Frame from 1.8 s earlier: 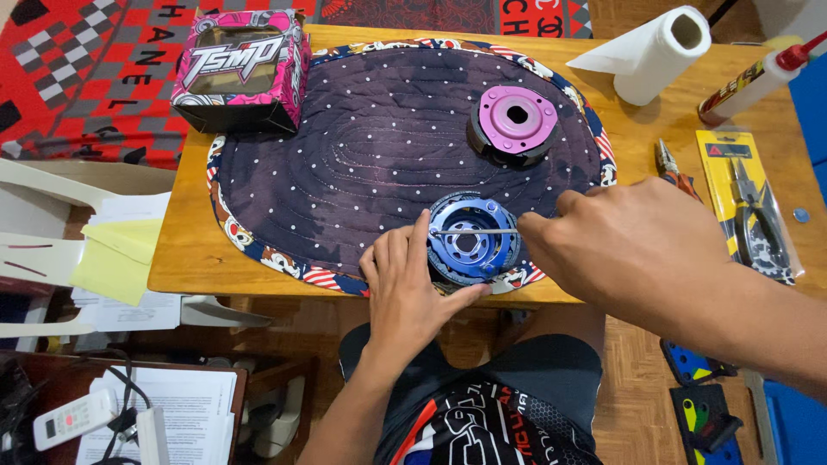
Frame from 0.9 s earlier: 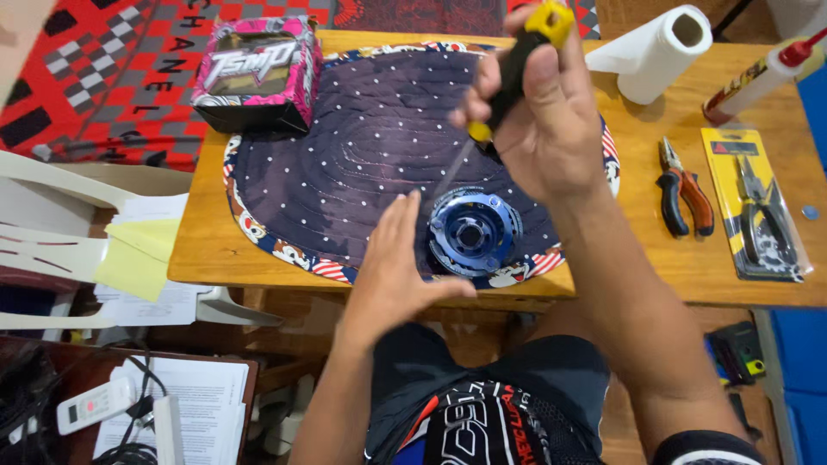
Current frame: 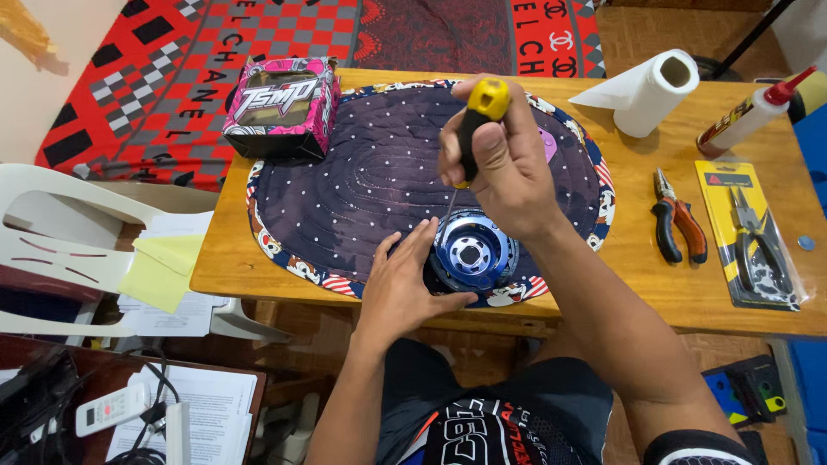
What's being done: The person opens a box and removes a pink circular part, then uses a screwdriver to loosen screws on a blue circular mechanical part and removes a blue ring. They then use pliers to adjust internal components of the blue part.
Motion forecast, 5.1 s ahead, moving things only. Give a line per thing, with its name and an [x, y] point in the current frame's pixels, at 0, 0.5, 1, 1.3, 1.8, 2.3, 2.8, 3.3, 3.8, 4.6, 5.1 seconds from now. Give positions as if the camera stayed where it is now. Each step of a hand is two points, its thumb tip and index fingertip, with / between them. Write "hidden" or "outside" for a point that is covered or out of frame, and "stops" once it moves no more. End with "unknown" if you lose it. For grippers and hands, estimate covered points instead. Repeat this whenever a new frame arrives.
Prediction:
black and yellow screwdriver: [467, 172] [461, 162] [454, 162] [445, 157] [493, 147] [550, 150] [569, 158] [566, 159] [563, 165] [597, 149] [628, 159]
small metal E-clip: hidden hidden hidden hidden hidden [438, 238] [435, 238] [441, 238] [365, 247] [237, 261] [237, 261]
left hand: [472, 304]/[430, 218] [467, 303]/[434, 218] [464, 301]/[434, 217] [464, 298]/[434, 219] [469, 300]/[431, 220] [428, 236]/[421, 236] [430, 239]/[422, 244] [438, 238]/[419, 250] [275, 239]/[274, 241] [322, 262]/[302, 232] [490, 293]/[466, 207]
right hand: [494, 132]/[463, 104] [493, 119]/[449, 101] [472, 154]/[442, 119] [453, 155]/[434, 118] [471, 143]/[490, 110] [625, 100]/[609, 80] [645, 113]/[619, 95] [634, 116]/[608, 102] [625, 121]/[592, 110] [677, 124]/[637, 113] [718, 132]/[683, 113]

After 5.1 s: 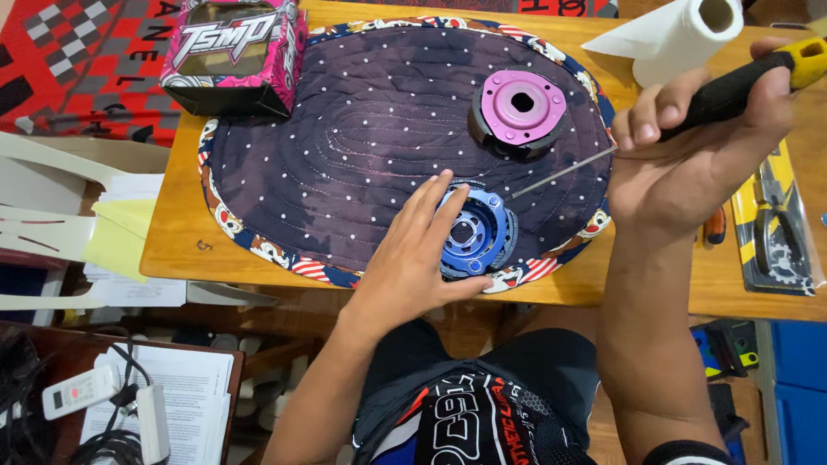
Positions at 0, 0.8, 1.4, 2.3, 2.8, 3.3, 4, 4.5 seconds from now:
black and yellow screwdriver: [659, 129] [615, 155] [566, 182] [451, 164] [372, 178] [398, 225] [413, 150] [432, 124]
left hand: [485, 284]/[460, 186] [474, 288]/[440, 181] [474, 299]/[432, 198] [468, 302]/[437, 180] [462, 292]/[438, 201] [452, 293]/[442, 219] [460, 293]/[432, 197] [468, 292]/[429, 181]
right hand: [783, 99]/[739, 72] [735, 130]/[706, 99] [663, 164]/[622, 131] [519, 160]/[451, 105] [343, 209]/[352, 145] [365, 260]/[368, 181] [429, 145]/[414, 125] [470, 44]/[430, 68]

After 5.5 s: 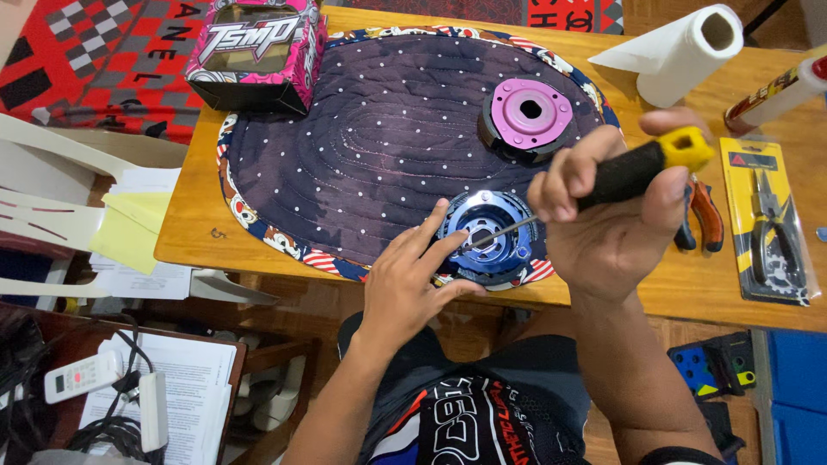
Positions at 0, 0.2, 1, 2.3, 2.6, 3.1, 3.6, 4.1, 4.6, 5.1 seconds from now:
black and yellow screwdriver: [575, 200] [548, 206] [536, 233] [587, 212] [577, 212] [562, 175] [599, 154] [609, 157] [649, 154] [648, 165]
small metal E-clip: hidden hidden hidden [458, 252] [458, 252] [456, 255] [386, 249] [309, 242] [222, 234] [222, 234]
left hand: [479, 293]/[460, 234] [480, 295]/[461, 242] [471, 289]/[451, 241] [449, 270]/[458, 253] [451, 272]/[457, 254] [453, 273]/[459, 260] [312, 246]/[308, 241] [212, 229]/[201, 226] [417, 282]/[391, 203] [508, 304]/[449, 197]
right hand: [703, 177]/[647, 134] [688, 178]/[614, 147] [587, 212]/[556, 186] [727, 140]/[689, 144] [713, 150]/[667, 147] [655, 67]/[620, 94] [701, 66]/[656, 94] [712, 75]/[671, 100] [818, 88]/[755, 92] [824, 103]/[756, 111]

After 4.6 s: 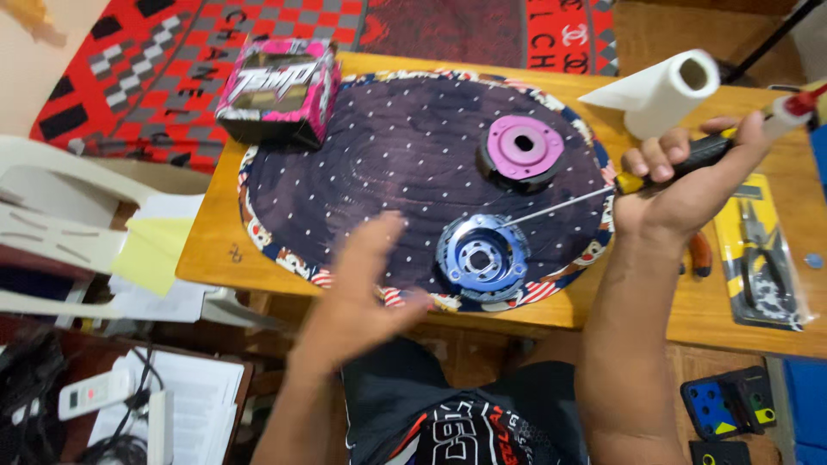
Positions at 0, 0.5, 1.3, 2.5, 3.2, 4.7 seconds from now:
black and yellow screwdriver: [629, 183] [627, 192] [577, 218] [521, 214] [549, 221] [518, 183]
left hand: [418, 302]/[394, 228] [506, 324]/[447, 223] [482, 318]/[458, 219] [487, 311]/[451, 215] [489, 307]/[446, 216] [493, 305]/[451, 237]
right hand: [767, 124]/[716, 129] [772, 137]/[717, 144] [723, 192]/[639, 191] [553, 175]/[528, 186] [642, 153]/[622, 174] [540, 129]/[541, 111]

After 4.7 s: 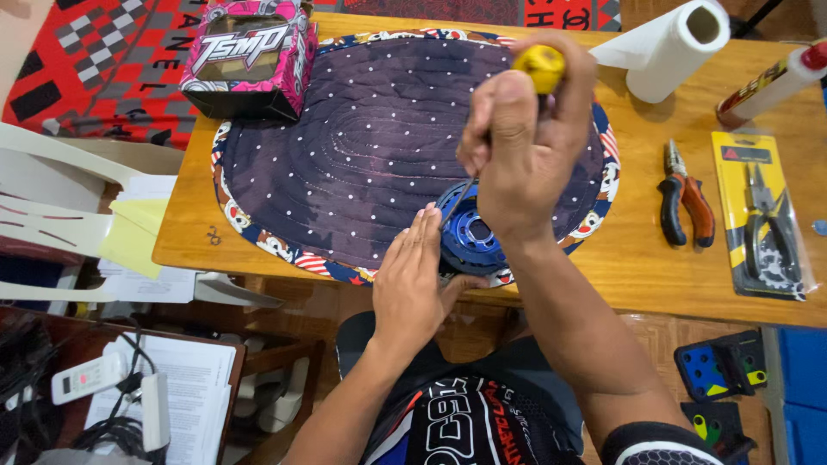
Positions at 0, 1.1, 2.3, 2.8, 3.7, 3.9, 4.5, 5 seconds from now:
black and yellow screwdriver: [491, 149] [634, 153] [573, 198] stops
blue ring plate: [479, 229] [480, 213] [480, 213] [478, 216] [449, 211] [353, 194] [287, 192] [302, 188]
small metal E-clip: hidden [428, 215] [211, 232] stops
left hand: [477, 279]/[430, 209] [429, 215]/[421, 220] [378, 201]/[365, 211] [460, 209]/[425, 202] [420, 199]/[399, 198] [314, 182]/[295, 185] [263, 179]/[241, 172] [470, 285]/[441, 171]
right hand: [510, 84]/[513, 63] [741, 135]/[732, 124] [523, 187]/[532, 173] [493, 194]/[500, 170] [460, 184]/[465, 161] [364, 171]/[373, 148] [328, 150]/[338, 131] [510, 264]/[532, 183]

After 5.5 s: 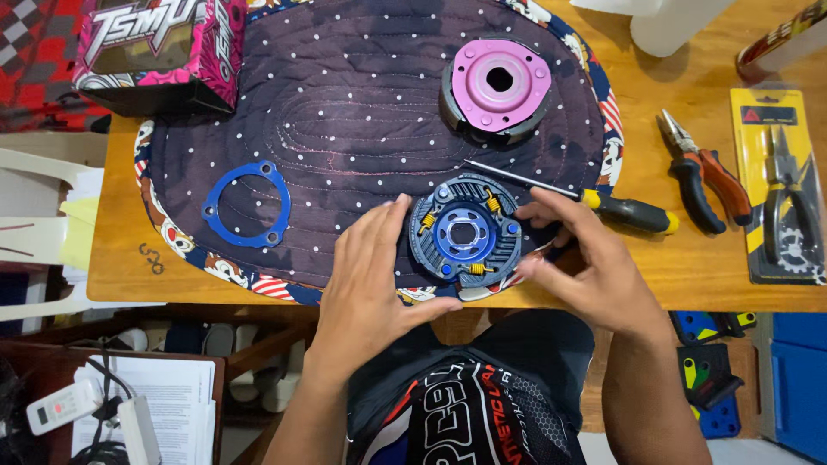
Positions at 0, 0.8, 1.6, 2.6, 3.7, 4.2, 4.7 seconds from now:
blue circular clutch assembly: [464, 232] [462, 238] [466, 248] [474, 229] [499, 191] stops
pliers in yellow packaging: [778, 185] [778, 185] [778, 185] [778, 185] [826, 173] [754, 125] [563, 130]
left hand: [455, 310]/[399, 197] [450, 296]/[412, 201] [449, 297]/[415, 222] [455, 286]/[426, 194] [593, 314]/[612, 292] [663, 247]/[674, 171] [549, 78]/[636, 114]
right hand: [522, 268]/[535, 191] [488, 296]/[511, 196] [492, 288]/[516, 209] [672, 210]/[668, 193] [817, 215]/outside [731, 229]/outside [537, 280]/[592, 225]

